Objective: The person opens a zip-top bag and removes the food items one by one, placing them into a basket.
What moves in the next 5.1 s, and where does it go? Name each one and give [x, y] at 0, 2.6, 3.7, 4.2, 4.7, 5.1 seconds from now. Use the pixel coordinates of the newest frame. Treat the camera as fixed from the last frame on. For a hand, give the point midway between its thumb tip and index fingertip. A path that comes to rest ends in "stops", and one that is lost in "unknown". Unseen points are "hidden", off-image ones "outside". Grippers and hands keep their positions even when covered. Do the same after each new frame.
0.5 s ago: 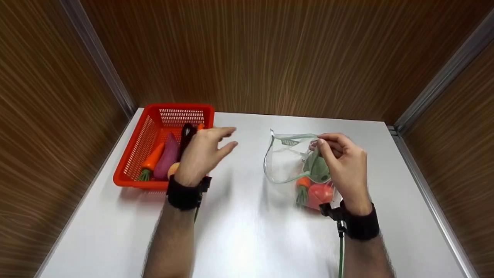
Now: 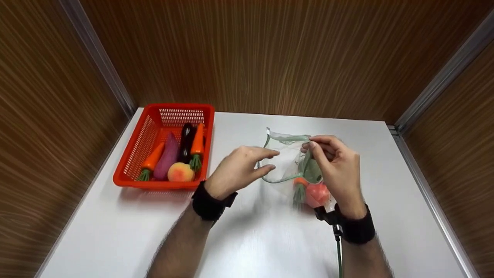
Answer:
orange carrot with green top: [300, 183] hidden [286, 169] [287, 165] [286, 159] [274, 146]
clear zip-top bag: [298, 166] [294, 183] [296, 176] [299, 173] [300, 168] [299, 167]
left hand: [280, 159] [288, 194] [286, 176] [281, 167] [277, 161] [260, 147]
right hand: [314, 141] [306, 153] [315, 145] [325, 139] [331, 135] [333, 134]

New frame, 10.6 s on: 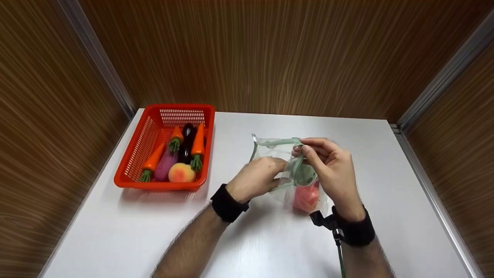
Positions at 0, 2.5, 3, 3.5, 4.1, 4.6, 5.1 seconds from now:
red apple: [306, 198] hidden [303, 206] [294, 187] [282, 164] [277, 160] [274, 158]
clear zip-top bag: [293, 172] [298, 189] [296, 189] [294, 184] [290, 178] [283, 174] [280, 171]

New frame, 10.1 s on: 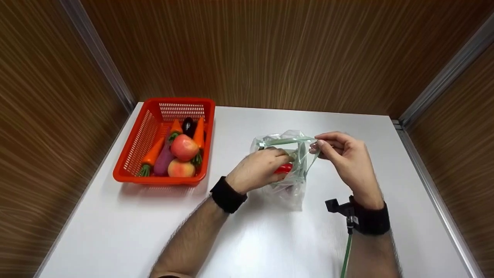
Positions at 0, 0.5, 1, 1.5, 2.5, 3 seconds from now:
red bell pepper: [283, 171] [283, 173] [282, 178] [283, 175] [282, 157] hidden
clear zip-top bag: [283, 168] [286, 173] [285, 178] [284, 178] [284, 169] hidden
left hand: [294, 168] [292, 174] [294, 176] [292, 173] [285, 155] unknown
right hand: [319, 140] [317, 143] [312, 147] [315, 146] [324, 140] unknown

